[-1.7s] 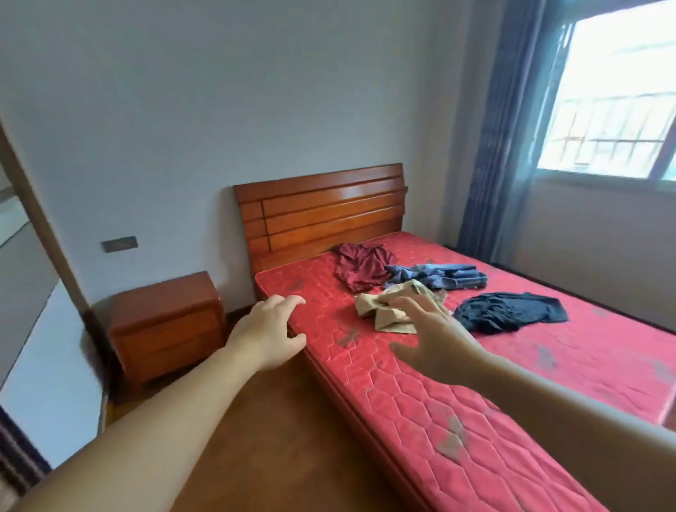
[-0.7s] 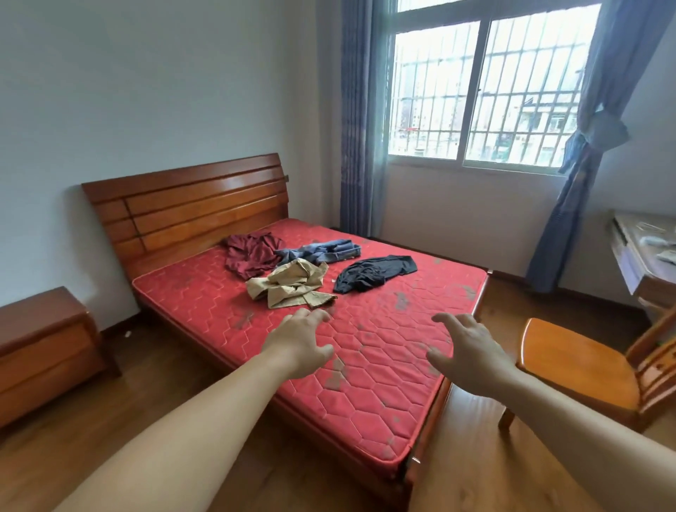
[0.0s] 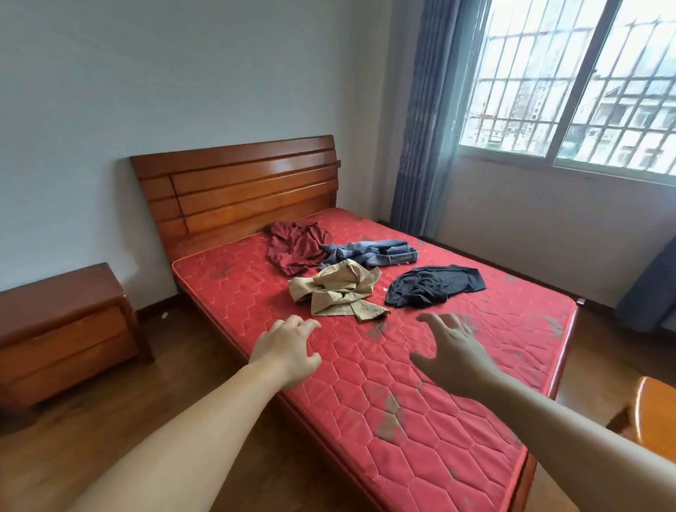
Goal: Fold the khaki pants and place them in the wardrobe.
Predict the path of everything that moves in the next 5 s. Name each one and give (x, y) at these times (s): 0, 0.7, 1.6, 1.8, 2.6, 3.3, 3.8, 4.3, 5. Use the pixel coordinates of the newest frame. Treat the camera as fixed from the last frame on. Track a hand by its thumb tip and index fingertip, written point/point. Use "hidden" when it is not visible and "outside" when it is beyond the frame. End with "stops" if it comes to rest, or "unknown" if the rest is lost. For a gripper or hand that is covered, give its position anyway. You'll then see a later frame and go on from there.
khaki pants: (338, 289) (338, 289) (338, 289) (338, 289) (338, 289) (331, 277) (325, 243) (299, 226) (285, 282)
left hand: (323, 348)/(321, 318) (294, 245)/(295, 232) (290, 227)/(297, 223) (293, 228)/(298, 226) (324, 260)/(326, 273) (327, 267)/(330, 269) (326, 222)/(332, 223) (289, 198)/(303, 195) (295, 242)/(297, 249)
right hand: (408, 352)/(415, 312) (350, 243)/(358, 230) (327, 235)/(339, 229) (328, 241)/(339, 240) (319, 271)/(328, 283) (310, 269)/(311, 271) (340, 229)/(339, 230) (308, 200)/(313, 194) (296, 238)/(322, 231)

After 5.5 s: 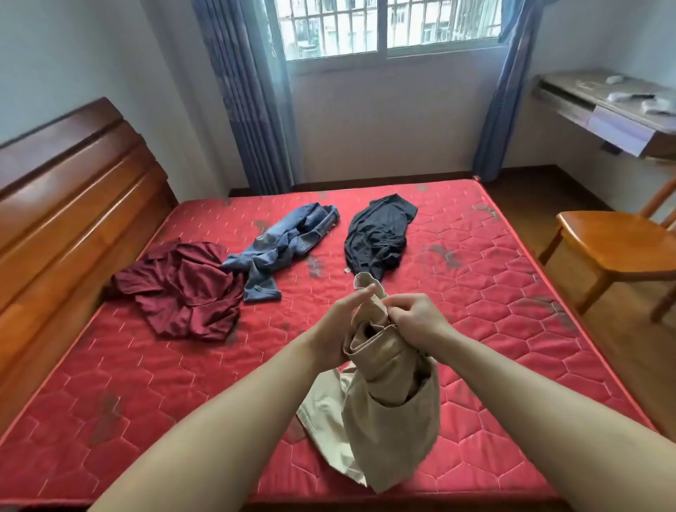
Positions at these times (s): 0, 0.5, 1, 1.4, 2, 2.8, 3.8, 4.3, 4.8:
khaki pants: (378, 396) (373, 365) (372, 327) (386, 308) (359, 25) (364, 279) (366, 229) (372, 228) (387, 238)
left hand: (380, 291)/(383, 318) (369, 281)/(372, 287) (369, 236)/(371, 250) (371, 235)/(371, 235) outside (314, 249)/(319, 253) (312, 186)/(322, 191) (349, 189)/(347, 181) (357, 198)/(355, 189)
right hand: (387, 312)/(370, 314) (357, 285)/(378, 288) (378, 246)/(392, 251) (393, 235)/(416, 247) outside (414, 271)/(417, 271) (371, 172)/(375, 175) (378, 180)/(386, 182) (397, 192)/(404, 196)

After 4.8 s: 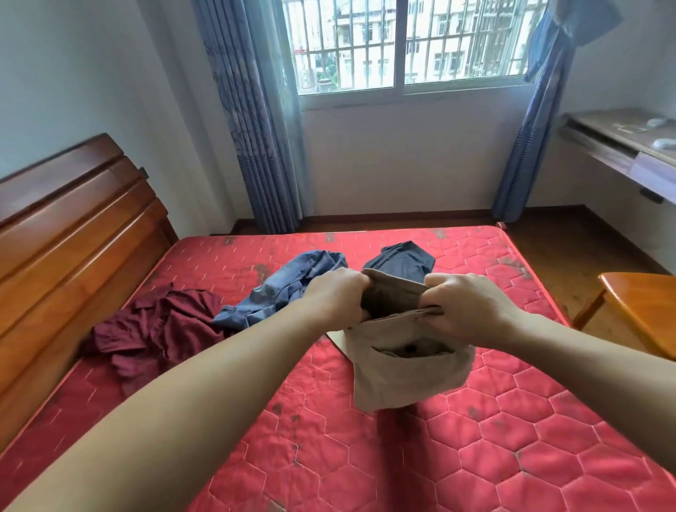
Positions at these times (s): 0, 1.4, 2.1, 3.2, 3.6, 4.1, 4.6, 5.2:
khaki pants: (404, 348) (433, 316) (431, 245) (436, 298) (451, 303) (444, 347) (444, 363) (448, 373)
left hand: (365, 309)/(364, 292) (396, 286)/(372, 236) (369, 59)/(363, 76) (304, 123)/(389, 146) (377, 233)/(387, 218) (350, 209)/(398, 246) (376, 254)/(382, 256) (392, 289)/(388, 277)
right hand: (422, 314)/(431, 319) (459, 239)/(475, 246) (523, 78)/(511, 99) (521, 129)/(511, 147) (520, 150)/(507, 176) (485, 229)/(467, 231) (497, 267)/(480, 257) (506, 283)/(493, 292)

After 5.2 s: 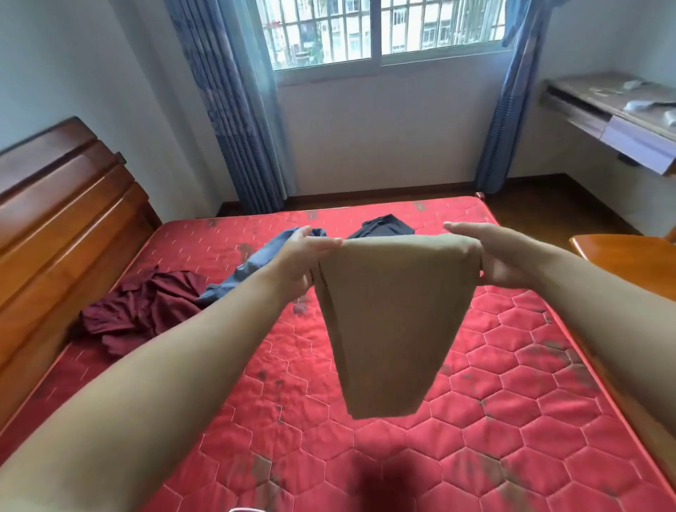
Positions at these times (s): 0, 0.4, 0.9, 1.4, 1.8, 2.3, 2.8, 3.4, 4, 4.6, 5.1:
khaki pants: (391, 317) (401, 340) (416, 354) (415, 331) (418, 337) (402, 360) (402, 220) (403, 434) (409, 405) (403, 403) (404, 393)
left hand: (338, 243)/(335, 232) (353, 270)/(334, 225) (359, 313)/(355, 290) (370, 291)/(369, 256) (368, 305)/(379, 298) (362, 299)/(365, 302) (359, 233)/(361, 230) (365, 494)/(369, 498) (376, 381)/(374, 384) (371, 386)/(370, 384) (371, 371)/(357, 362)
right hand: (440, 231)/(435, 243) (458, 251)/(457, 220) (445, 289)/(457, 256) (477, 272)/(462, 253) (468, 296)/(457, 282) (452, 303)/(450, 304) (459, 225)/(457, 227) outside (436, 394)/(436, 392) (429, 381)/(430, 389) (431, 370)/(435, 381)

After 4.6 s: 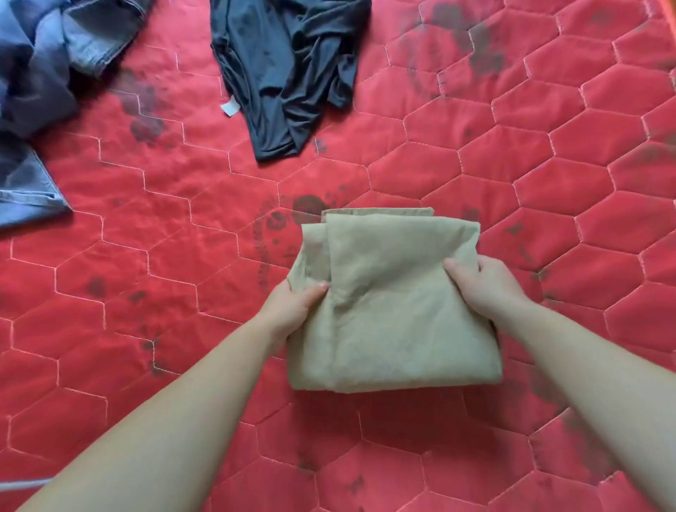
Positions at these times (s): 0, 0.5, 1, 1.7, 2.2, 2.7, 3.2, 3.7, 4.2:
khaki pants: (393, 304) (394, 284) (387, 283) (395, 306) (389, 383) (387, 402) (419, 406) (412, 383) (400, 365)
left hand: (327, 283)/(324, 273) (323, 251)/(292, 236) (385, 266)/(373, 227) (351, 343)/(301, 318) (356, 430)/(345, 431) (324, 416)/(294, 367) (362, 429)/(365, 402) (336, 369)/(340, 382) (314, 343)/(317, 383)
right hand: (447, 257)/(446, 269) (449, 231)/(452, 249) (399, 271)/(404, 233) (440, 344)/(464, 308) (424, 507)/(426, 409) (428, 444)/(429, 449) (454, 400)/(451, 400) (460, 338)/(467, 347) (453, 289)/(475, 331)

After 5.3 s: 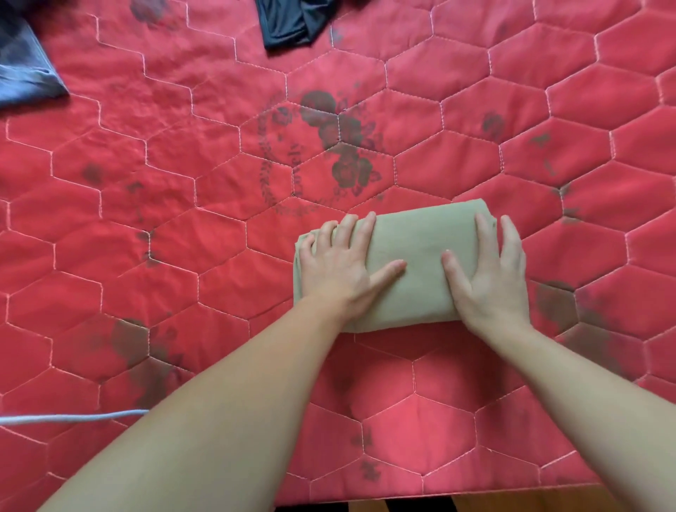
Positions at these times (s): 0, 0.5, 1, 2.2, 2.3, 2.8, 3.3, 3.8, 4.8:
khaki pants: (407, 266) (395, 293) (437, 259) (482, 296) (479, 299) (473, 308) hidden hidden hidden
left hand: (399, 258)/(369, 210) (360, 298)/(337, 306) (419, 288)/(432, 303) (425, 267)/(424, 273) (422, 273)/(425, 275) (400, 288)/(413, 277) unknown
right hand: (446, 254)/(479, 213) (399, 310)/(424, 291) (518, 285)/(490, 281) (542, 312)/(522, 304) (540, 313)/(521, 305) (557, 325)/(532, 314) unknown

